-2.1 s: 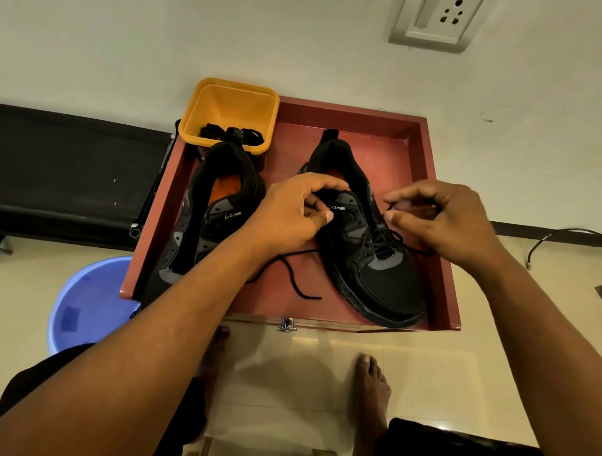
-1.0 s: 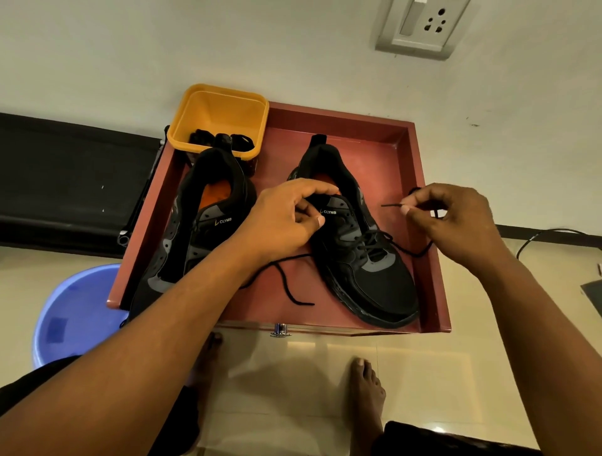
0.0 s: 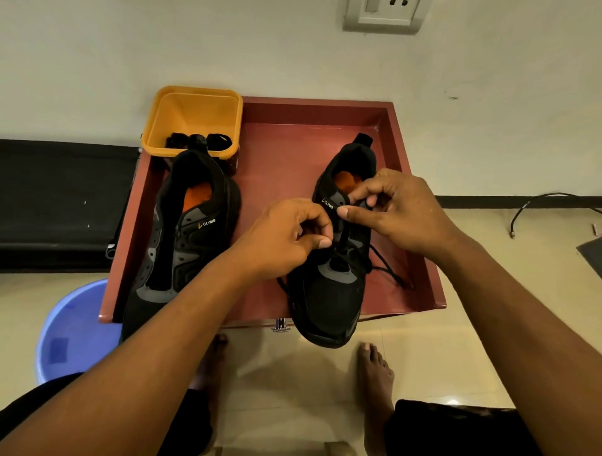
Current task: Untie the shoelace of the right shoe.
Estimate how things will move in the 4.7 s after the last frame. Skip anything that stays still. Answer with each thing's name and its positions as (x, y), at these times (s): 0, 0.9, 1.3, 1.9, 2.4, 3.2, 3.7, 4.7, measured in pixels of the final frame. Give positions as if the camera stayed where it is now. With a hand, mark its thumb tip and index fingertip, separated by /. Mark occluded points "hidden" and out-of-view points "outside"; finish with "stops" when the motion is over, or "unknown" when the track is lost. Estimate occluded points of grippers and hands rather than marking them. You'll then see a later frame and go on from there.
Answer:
black and grey sneaker: (337, 241) (340, 241) (339, 241) (340, 241) (326, 238) stops
black shoelace: (344, 248) (345, 254) (343, 252) (346, 253) (333, 254) (320, 247) (321, 246) (314, 242)
left hand: (325, 241)/(328, 239) (313, 290)/(298, 295) (338, 236)/(324, 243) (339, 243)/(327, 247) (320, 249)/(309, 253) (295, 239)/(295, 231) (304, 233)/(300, 231) (294, 221)/(295, 218)
right hand: (341, 211)/(347, 205) (364, 207)/(372, 206) (337, 204)/(346, 203) (335, 200)/(347, 205) (322, 199)/(335, 203) stops

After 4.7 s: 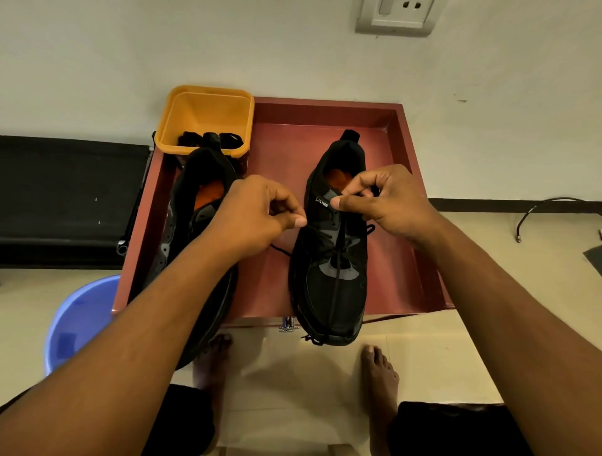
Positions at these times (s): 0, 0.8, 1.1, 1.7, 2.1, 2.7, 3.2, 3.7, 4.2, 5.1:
black shoelace: (325, 241) (331, 245) (330, 244) (330, 244) (319, 240) (303, 237) (305, 260) (305, 260) (345, 252) (346, 247)
left hand: (306, 219)/(307, 217) (320, 234)/(323, 228) (322, 234)/(324, 229) (322, 235)/(326, 228) (311, 212)/(314, 207) (283, 183)/(286, 180) (289, 347)/(298, 344) (327, 224)/(348, 186) (316, 220)/(315, 198) (314, 211)/(319, 194)
right hand: (333, 199)/(343, 202) (332, 200)/(342, 203) (331, 200)/(342, 202) (331, 199)/(342, 202) (331, 199)/(341, 202) (333, 201)/(343, 203) (363, 187)/(362, 187) (340, 241)/(355, 251) (354, 229)/(357, 239) (357, 226)/(358, 216)

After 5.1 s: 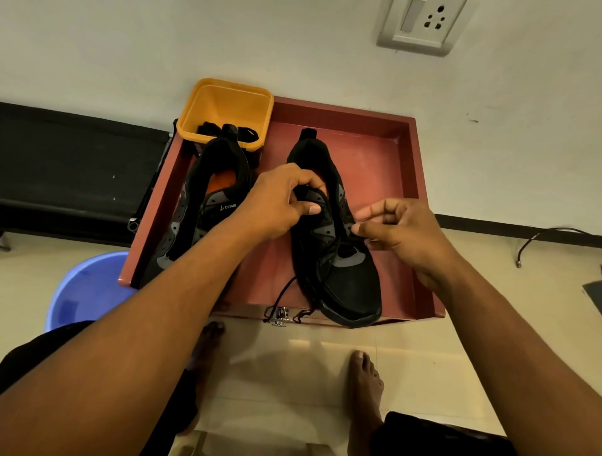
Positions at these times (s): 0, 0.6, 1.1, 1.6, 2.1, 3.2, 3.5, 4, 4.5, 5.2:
black and grey sneaker: (329, 231) (329, 231) (328, 231) (329, 231) (329, 231) (330, 231) (329, 231) (336, 221) (336, 219) (333, 226)
black shoelace: (344, 244) (346, 238) (353, 235) (347, 239) (351, 235) (347, 239) (348, 238) (362, 234) (360, 233) (339, 241)
left hand: (318, 209)/(324, 193) (317, 209)/(321, 195) (316, 209)/(321, 193) (317, 208)/(321, 194) (316, 208)/(321, 193) (315, 208)/(322, 192) (315, 209)/(322, 192) (309, 201)/(329, 172) (328, 269)/(325, 266) (328, 226)/(316, 233)
right hand: (357, 227)/(359, 218) (356, 227)/(351, 217) (379, 208)/(376, 204) (355, 228)/(351, 219) (376, 210)/(373, 202) (359, 227)/(355, 215) (357, 228)/(352, 215) (382, 205)/(373, 182) (356, 209)/(353, 180) (336, 199)/(346, 197)

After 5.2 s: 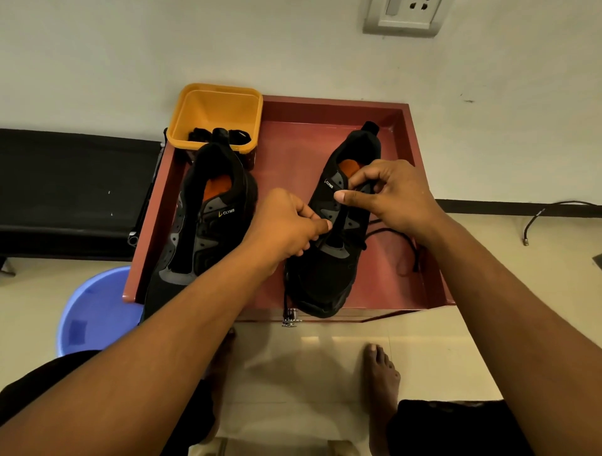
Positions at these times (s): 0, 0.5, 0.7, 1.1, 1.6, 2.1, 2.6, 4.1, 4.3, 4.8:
black shoelace: (342, 237) (343, 239) (338, 239) (335, 238) (332, 238) (333, 239) (328, 236) stops
left hand: (330, 222)/(319, 230) (333, 228)/(317, 233) (320, 232)/(310, 232) (319, 230)/(321, 221) (306, 220)/(309, 215) (317, 229)/(319, 219) (299, 213)/(301, 205) (303, 203)/(306, 200) (317, 223)/(324, 216) (315, 216)/(318, 206)

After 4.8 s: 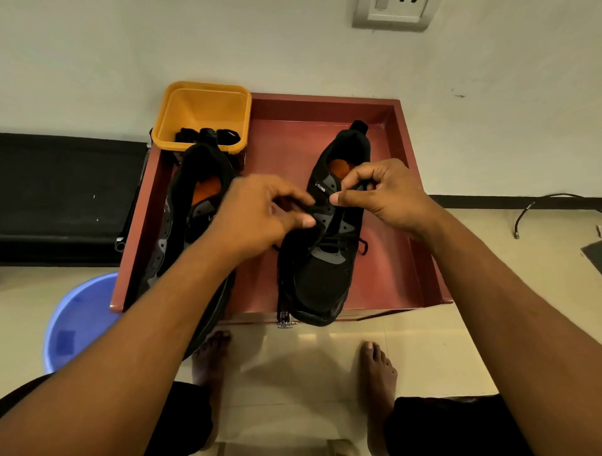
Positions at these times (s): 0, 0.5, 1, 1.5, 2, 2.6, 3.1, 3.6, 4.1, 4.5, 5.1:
black shoelace: (321, 238) (315, 236) (316, 239) (299, 229) (293, 260) (321, 263) (338, 251) (337, 244) (344, 236) stops
left hand: (308, 217)/(311, 206) (295, 208)/(296, 203) (310, 224)/(313, 219) (289, 200)/(292, 199) (284, 311)/(288, 308) (321, 218)/(344, 175) (325, 218)/(324, 186) (316, 202)/(318, 180) (312, 198)/(319, 183) (308, 188)/(321, 184) (309, 194)/(321, 178)
right hand: (335, 199)/(343, 200) (332, 200)/(341, 199) (332, 200)/(341, 199) (335, 200)/(343, 200) (338, 195)/(336, 184) (349, 225)/(361, 235) (356, 226)/(360, 240) (355, 222)/(357, 230) (374, 209)/(370, 216) (370, 216)/(364, 209) (387, 198)/(381, 195)

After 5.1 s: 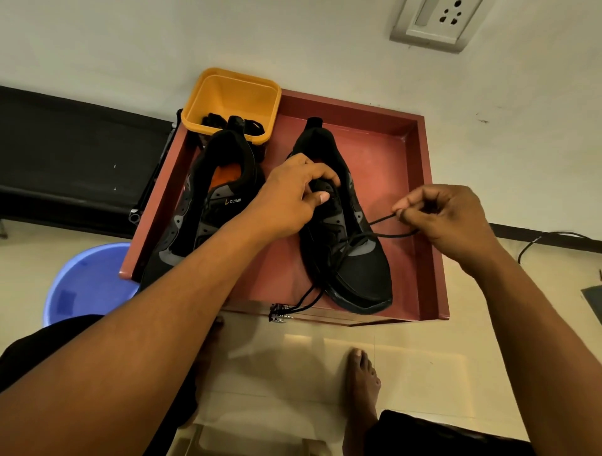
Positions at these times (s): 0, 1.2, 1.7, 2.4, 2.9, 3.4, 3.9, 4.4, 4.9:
black shoelace: (356, 239) (356, 241) (366, 239) (367, 239) (367, 241) (375, 240) (376, 242) (367, 257) (346, 254)
left hand: (325, 195)/(338, 181) (325, 195)/(339, 181) (324, 197)/(339, 183) (324, 198)/(339, 182) (325, 197)/(340, 181) (325, 197)/(340, 182) (326, 199)/(340, 178) (327, 203)/(338, 176) (342, 203)/(351, 186)
right hand: (400, 210)/(395, 206) (371, 231)/(366, 221) (398, 210)/(393, 205) (397, 217)/(390, 205) (370, 233)/(365, 223) (398, 208)/(394, 202) (397, 237)/(388, 225) (380, 256)/(382, 261) (377, 234)/(380, 242)

